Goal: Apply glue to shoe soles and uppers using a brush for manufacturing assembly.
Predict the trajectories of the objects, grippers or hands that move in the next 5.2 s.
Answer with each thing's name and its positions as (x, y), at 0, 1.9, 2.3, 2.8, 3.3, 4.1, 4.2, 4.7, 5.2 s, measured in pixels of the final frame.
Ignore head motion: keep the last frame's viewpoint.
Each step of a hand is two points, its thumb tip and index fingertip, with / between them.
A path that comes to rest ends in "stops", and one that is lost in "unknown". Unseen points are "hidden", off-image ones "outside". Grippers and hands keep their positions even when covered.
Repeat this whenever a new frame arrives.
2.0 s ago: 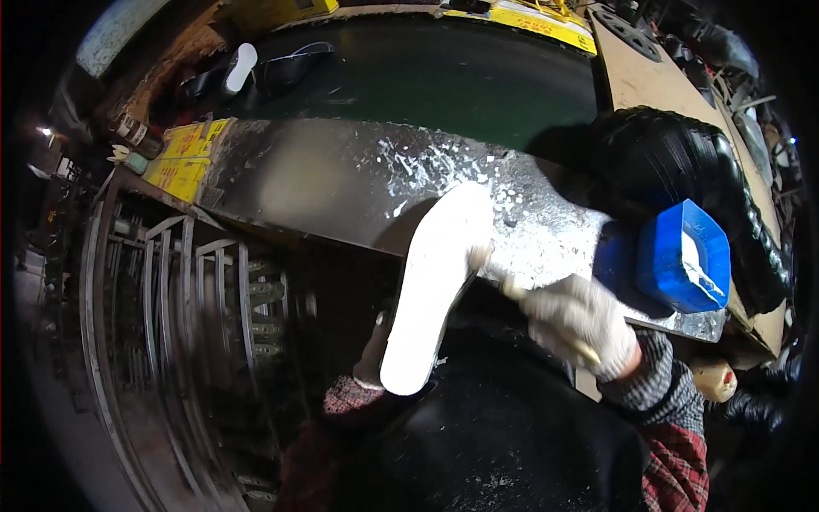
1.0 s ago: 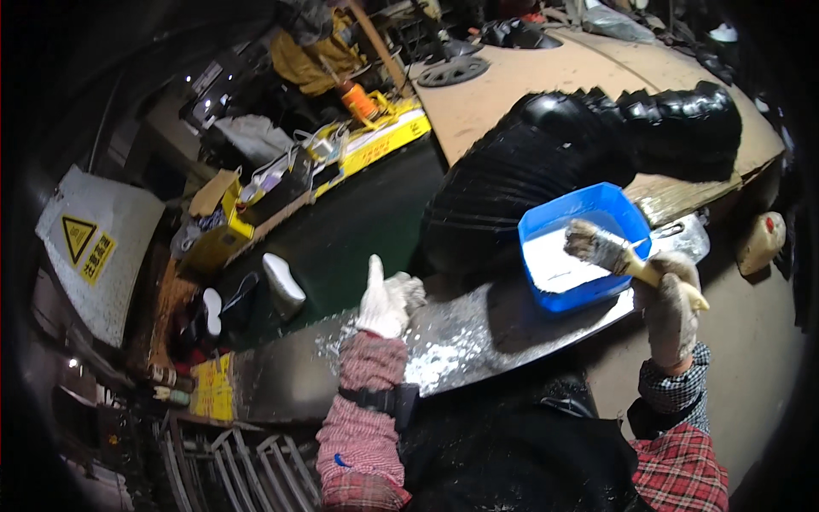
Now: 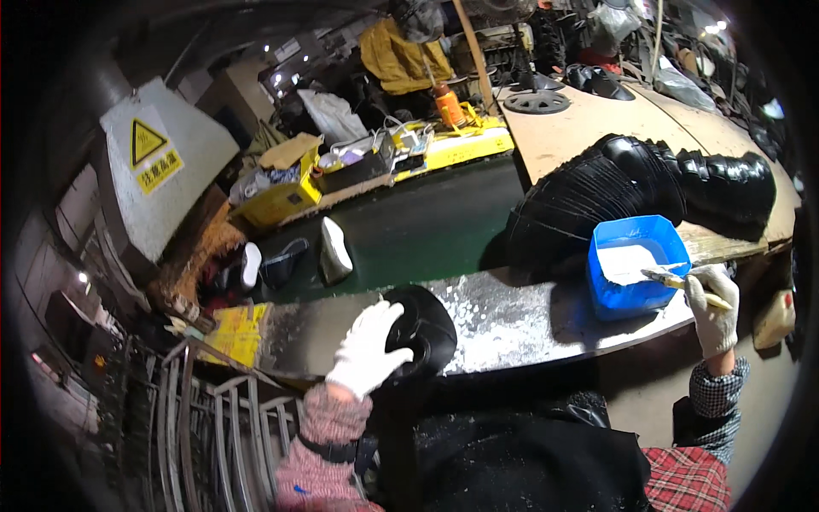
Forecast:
wooden-handled glue brush: (678, 283) (556, 264) (520, 383) (523, 358) (469, 390) (587, 181) (655, 185) (667, 261) (464, 321)
shoe last with white sole: hidden hidden hidden hidden hidden (365, 435) (364, 414) (414, 384) (437, 392)
black leather shoe upper: (415, 333) (426, 354) (406, 343) (317, 249) stops
left hand: (403, 345)/(398, 315) (448, 358)/(459, 357) (430, 367)/(425, 350) (376, 270)/(376, 269) outside (342, 496)/(379, 447) (342, 472)/(385, 421) (395, 414)/(444, 417) (406, 420)/(454, 420)
right hand: (689, 282)/(690, 281) (575, 279)/(567, 266) (545, 391)/(535, 372) (543, 369)/(539, 353) (488, 386)/(488, 376) (615, 215)/(605, 206) (674, 196)/(668, 195) (683, 248)/(680, 253) (474, 317)/(469, 315)

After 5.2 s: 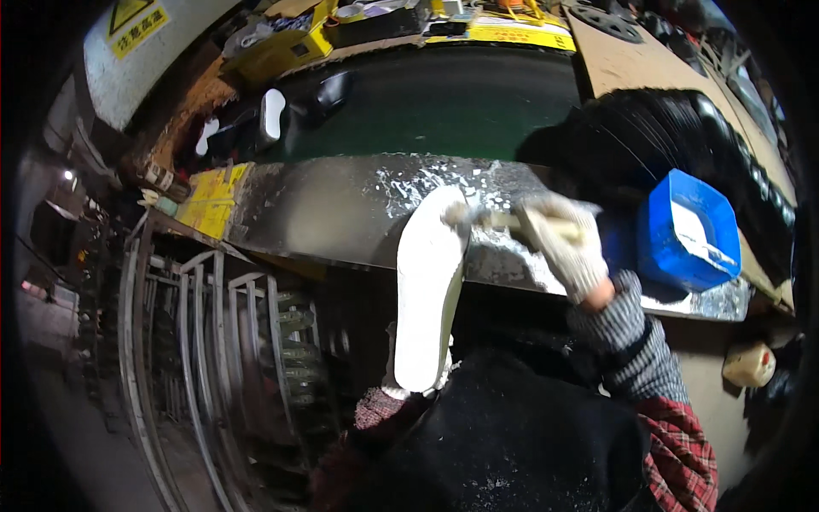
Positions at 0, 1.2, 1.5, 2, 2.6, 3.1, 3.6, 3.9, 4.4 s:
wooden-handled glue brush: (503, 220) (513, 266) (496, 295) (555, 225) (726, 314) (717, 237) (737, 291) (624, 226) (580, 198)
shoe last with white sole: (429, 288) (441, 292) (433, 298) (393, 222) (330, 80) stops
black leather shoe upper: hidden hidden hidden hidden hidden (460, 182) (450, 206) (432, 249) (413, 248)
left hand: (391, 319)/(448, 332) (391, 317)/(433, 311) (388, 329)/(428, 319) (342, 253)/(383, 260) (549, 107)/(564, 119) (463, 238)/(461, 211) (421, 213)/(419, 185) (437, 281)/(440, 254) (426, 275)/(421, 239)
right hand: (519, 219)/(510, 214) (543, 259)/(534, 248) (528, 315)/(515, 291) (586, 283)/(583, 250) (747, 336)/(741, 315) (714, 227)/(716, 232) (743, 295)/(742, 294) (640, 265)/(640, 233) (592, 210)/(580, 199)

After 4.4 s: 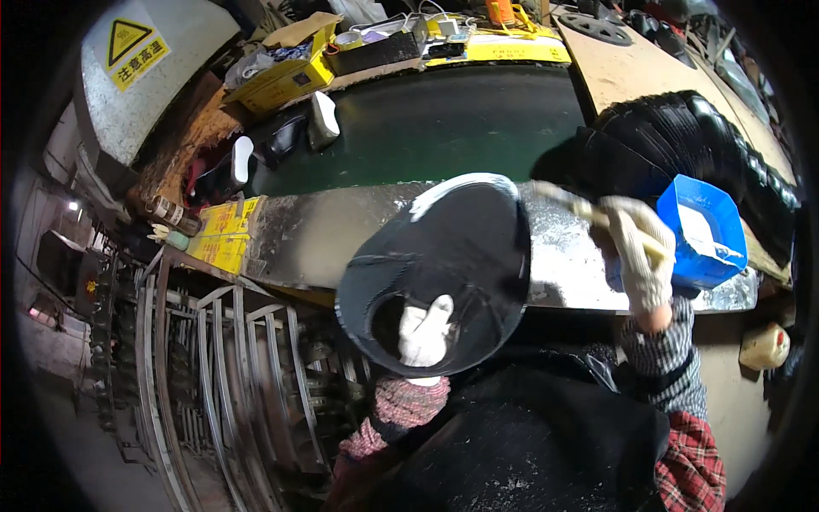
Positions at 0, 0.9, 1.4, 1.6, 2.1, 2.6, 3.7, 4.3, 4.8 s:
wooden-handled glue brush: (589, 212) (642, 239) (587, 304) (591, 294) (530, 313) (531, 337) (654, 279) (504, 212) (496, 400)
shoe last with white sole: hidden hidden hidden hidden hidden (298, 459) (451, 321) (462, 316) (449, 336)
black leather shoe upper: (433, 275) (464, 253) (419, 191) (347, 131) stops
left hand: (448, 300)/(440, 267) (489, 285)/(490, 272) (438, 212)/(437, 202) (405, 164)/(398, 155) (298, 483)/(286, 485) (299, 466)/(312, 451) (385, 351)/(457, 365) (408, 349)/(460, 338) (410, 339)/(462, 326)
right hand: (601, 223)/(589, 214) (653, 254)/(650, 241) (604, 322)/(602, 306) (612, 309)/(613, 292) (552, 309)/(549, 301) (543, 338)/(542, 325) (672, 287)/(667, 272) (503, 219)/(500, 213) (533, 401)/(521, 382)

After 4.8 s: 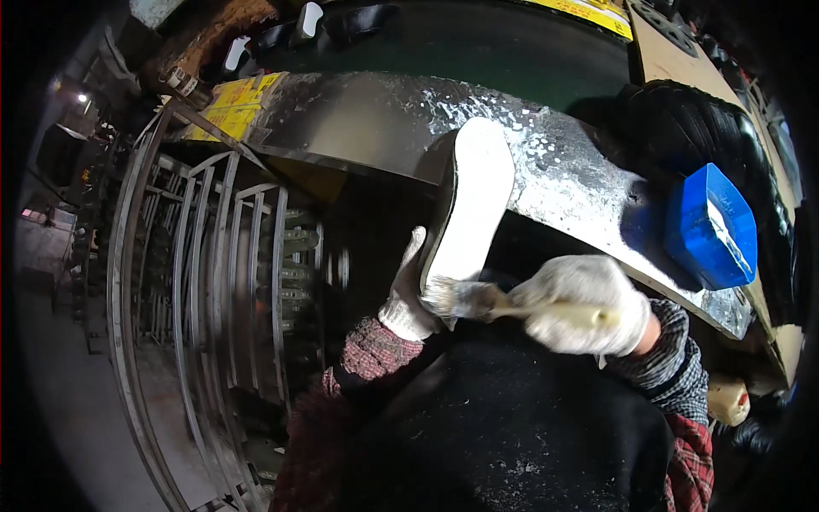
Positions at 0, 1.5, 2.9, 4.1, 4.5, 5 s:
wooden-handled glue brush: (499, 305) (751, 253) (747, 293) (608, 242) (693, 197) (611, 253)
shoe last with white sole: (470, 207) (391, 75) (379, 17) stops
black leather shoe upper: hidden hidden (502, 116) (538, 136) (515, 159) (482, 67)
left hand: (412, 226)/(473, 224) (366, 88)/(394, 102) (471, 139)/(474, 126) (484, 161)/(491, 166) (492, 201)/(491, 202) (464, 120)/(467, 99)
right hand: (540, 317)/(531, 293) (753, 293)/(757, 274) (755, 308)/(756, 302) (627, 254)/(620, 243) (697, 220)/(693, 208) (604, 286)/(614, 256)

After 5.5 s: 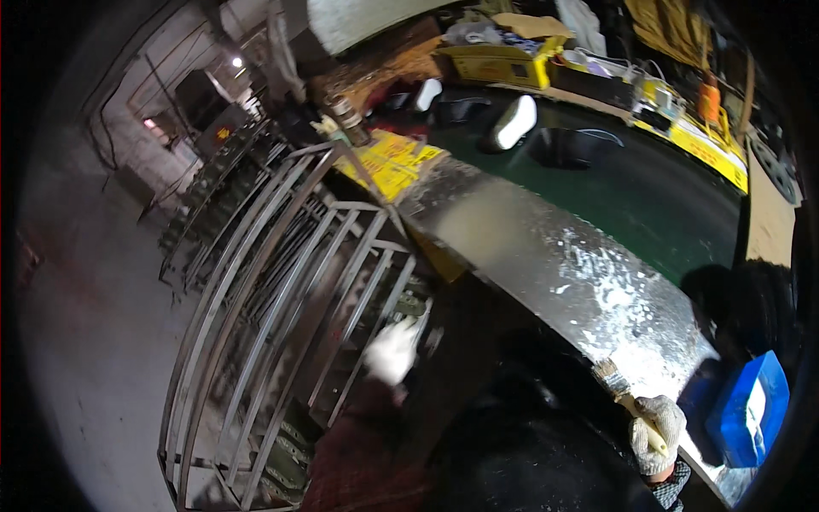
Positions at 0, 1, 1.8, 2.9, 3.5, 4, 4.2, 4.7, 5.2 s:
wooden-handled glue brush: (627, 401) (706, 380) (749, 421) (553, 409) (556, 412) (610, 376) (621, 323) (580, 395) hidden
shoe last with white sole: hidden (437, 336) (511, 323) (567, 342) (560, 351) (545, 365) (539, 364) (523, 262) (520, 128)
left hand: (403, 332)/(405, 322) (413, 382)/(455, 367) (490, 349)/(531, 393) (520, 347)/(559, 356) (507, 349)/(549, 365) (493, 358)/(532, 368) (497, 359)/(536, 370) (514, 282)/(546, 305) (654, 221)/(658, 257)
right hand: (632, 424)/(640, 409) (699, 419)/(716, 395) unknown

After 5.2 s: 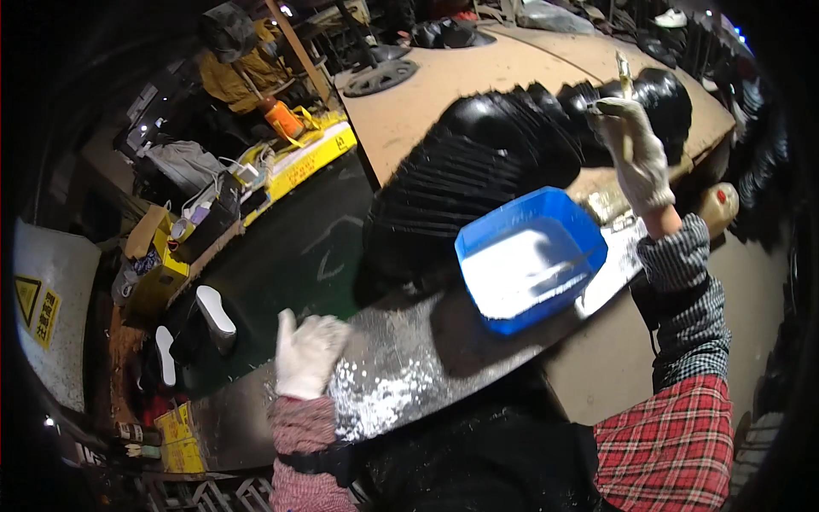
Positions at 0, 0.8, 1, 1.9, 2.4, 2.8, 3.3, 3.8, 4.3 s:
wooden-handled glue brush: (626, 87) (540, 89) (568, 195) (542, 322) (442, 332) (493, 308) (455, 288) (196, 385) (191, 411)
black leather shoe upper: hidden hidden (365, 299) (195, 418) (223, 428) (173, 421) (179, 414) (189, 440) outside
black leather shoe upper: hidden hidden hidden (201, 437) (220, 439) (210, 444) (210, 444) (215, 452) (187, 451)
left hand: (284, 312)/(311, 328) (325, 293)/(337, 287) (326, 307)/(335, 303) (178, 439)/(189, 404) (216, 439)/(198, 426) (159, 450)/(149, 440) (170, 447)/(158, 434) (189, 477)/(173, 467) outside
right hand: (600, 127)/(598, 108) (540, 135)/(533, 115) (587, 213)/(578, 193) (590, 343)/(578, 317) (474, 351)/(468, 327) (548, 329)/(542, 297) (498, 323)/(481, 298) (235, 434)/(216, 421) (236, 448)/(224, 444)

